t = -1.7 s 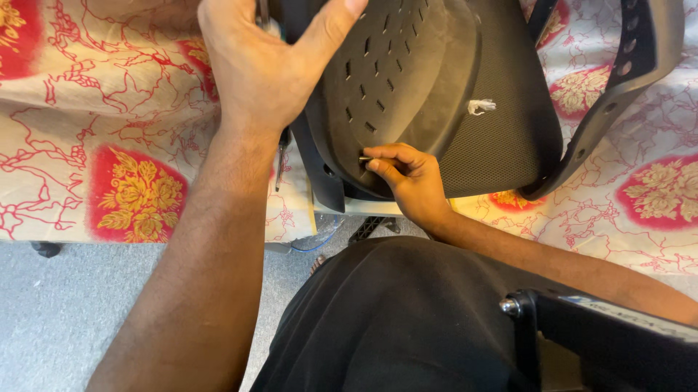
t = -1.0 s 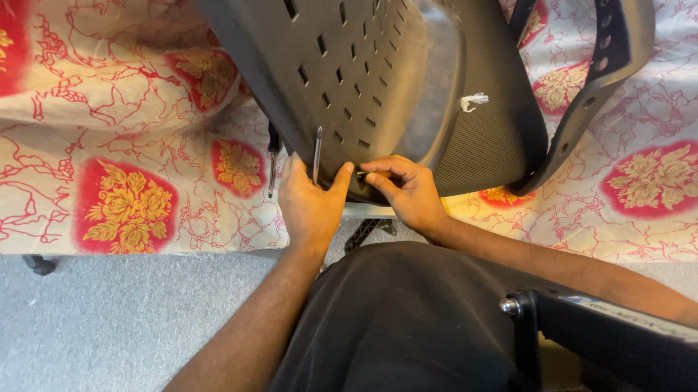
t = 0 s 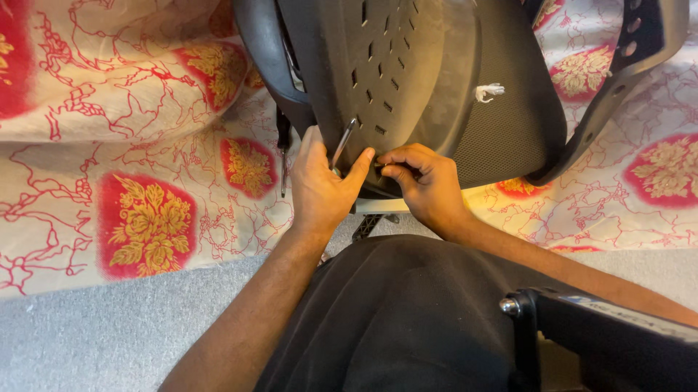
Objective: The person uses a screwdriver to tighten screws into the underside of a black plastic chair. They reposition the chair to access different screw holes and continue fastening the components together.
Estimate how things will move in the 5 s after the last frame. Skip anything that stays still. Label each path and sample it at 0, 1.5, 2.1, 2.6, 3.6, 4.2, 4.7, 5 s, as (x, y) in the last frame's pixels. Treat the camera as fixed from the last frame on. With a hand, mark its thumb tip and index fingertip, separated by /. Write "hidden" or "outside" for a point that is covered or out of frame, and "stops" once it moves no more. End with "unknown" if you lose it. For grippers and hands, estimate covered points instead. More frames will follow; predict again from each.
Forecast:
black perforated plastic chair seat: (387, 65) (366, 57) stops
teal and grey screwdriver: (333, 169) (314, 157) stops
small metal screw: (380, 166) (354, 153) stops
left hand: (370, 151)/(344, 135) (351, 143)/(324, 115) stops
right hand: (388, 170)/(384, 160) (364, 161)/(377, 153) (364, 169)/(376, 149) (363, 164)/(372, 153) stops

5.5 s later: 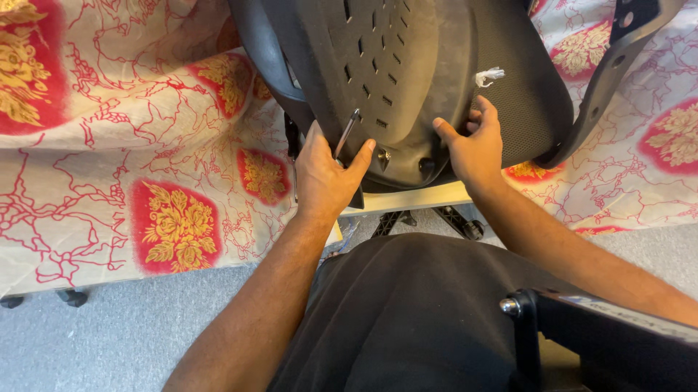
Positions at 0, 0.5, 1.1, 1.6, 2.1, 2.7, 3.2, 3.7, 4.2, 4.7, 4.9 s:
black perforated plastic chair seat: (384, 59) (408, 66) (419, 63) (418, 64) (420, 65) (420, 65) (420, 65) (420, 65) (420, 65) (420, 65) (415, 63)
teal and grey screwdriver: (335, 158) (352, 144) (372, 159) (370, 181) (297, 182) (320, 178) (323, 180) (325, 178) (329, 179) (375, 181) (385, 173)
small metal screw: hidden hidden hidden hidden hidden (349, 161) (346, 161) (343, 164) (380, 171) (418, 179) (498, 166)
left hand: (371, 142)/(347, 116) (391, 130)/(367, 99) (398, 134)/(381, 152) (393, 148)/(391, 167) (322, 156)/(313, 160) (348, 164)/(337, 161) (349, 168)/(338, 158) (346, 169)/(337, 162) (351, 173)/(342, 172) (411, 176)/(404, 178) (418, 170)/(404, 174)
right hand: (438, 118)/(482, 92) (471, 115)/(471, 116) (511, 92)/(539, 91) (513, 110)/(533, 97) (411, 156)/(401, 133) (361, 172)/(346, 137) (356, 180)/(343, 152) (352, 182)/(341, 150) (358, 181)/(350, 145) (419, 186)/(421, 173) (488, 175)/(495, 162)

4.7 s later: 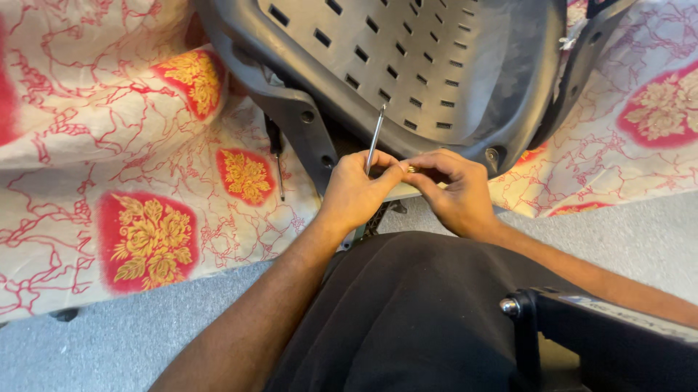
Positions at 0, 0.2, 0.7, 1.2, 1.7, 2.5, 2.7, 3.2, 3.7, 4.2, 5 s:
small metal screw: (410, 169) (492, 152) (498, 151) (499, 150) (497, 150) stops
right hand: (412, 176)/(413, 163) (481, 162)/(488, 148) (495, 160)/(500, 149) (496, 162)/(501, 141) (495, 159)/(502, 146) stops

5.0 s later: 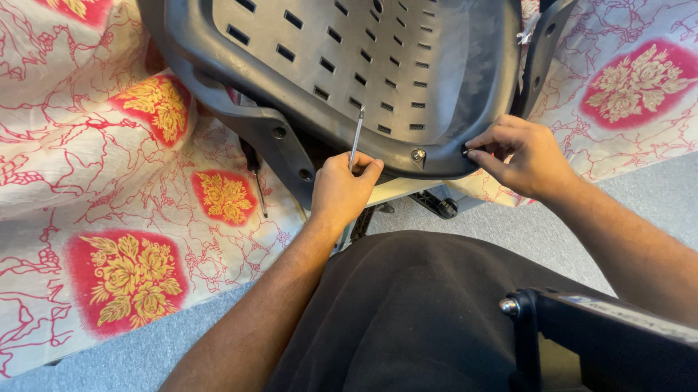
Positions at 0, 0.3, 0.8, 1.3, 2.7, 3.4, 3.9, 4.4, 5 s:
black perforated plastic chair seat: (361, 53) (361, 55) (360, 54) (360, 54) (355, 39) stops
teal and grey screwdriver: (351, 169) (351, 170) (350, 169) (350, 169) (608, 130) (584, 124) (573, 118) (565, 109) (565, 105)
left hand: (380, 163)/(374, 168) (380, 164)/(374, 169) (379, 162)/(372, 167) (380, 161)/(373, 168) (470, 158)/(468, 140) (473, 159)/(470, 149) (468, 157)/(469, 145) (447, 140)/(454, 130) (428, 131)/(432, 120)
right hand: (469, 158)/(475, 147) (468, 159)/(476, 146) (470, 156)/(473, 147) (467, 158)/(476, 146) (680, 119)/(679, 109) (633, 107)/(684, 87) (611, 104)/(672, 65) (609, 103)/(663, 56) (614, 88)/(663, 34)

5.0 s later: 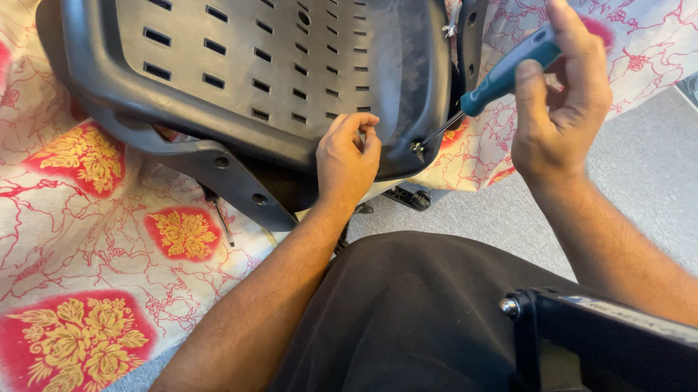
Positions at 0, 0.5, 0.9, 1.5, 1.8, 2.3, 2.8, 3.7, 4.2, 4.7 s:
teal and grey screwdriver: (487, 91) (488, 101) (490, 99) (486, 103) (487, 102) (488, 97) (489, 99) (487, 98) (478, 96) (474, 95)
left hand: (372, 134)/(374, 123) (373, 137)/(377, 128) (374, 137)/(376, 130) (374, 152)/(376, 142) (371, 153)/(375, 145) (368, 163)/(374, 151) (369, 163)/(374, 153) (374, 164)/(374, 152) (370, 164)/(374, 152) (368, 166)/(373, 154)
right hand: (527, 70)/(558, 14) (524, 82)/(552, 31) (530, 80)/(558, 26) (512, 93)/(547, 41) (528, 81)/(556, 28) (532, 78)/(565, 19) (514, 80)/(540, 28) (521, 67)/(544, 10) (507, 79)/(534, 26) (491, 82)/(526, 19)

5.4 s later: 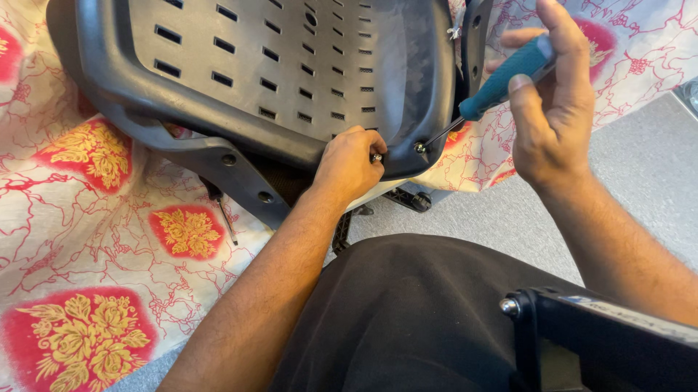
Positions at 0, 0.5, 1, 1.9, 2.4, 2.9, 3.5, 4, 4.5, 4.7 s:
teal and grey screwdriver: (484, 96) (486, 94) (506, 94) (435, 111) (431, 111) (429, 116) (434, 118) (422, 113) stops
right hand: (505, 83)/(544, 29) (520, 77)/(544, 20) (528, 73)/(579, 12) (444, 101)/(474, 53) (447, 99)/(470, 47) (449, 101)/(462, 46) (453, 82)/(454, 55) (438, 97)/(449, 57) (457, 88)/(455, 43) (453, 91)/(455, 44)

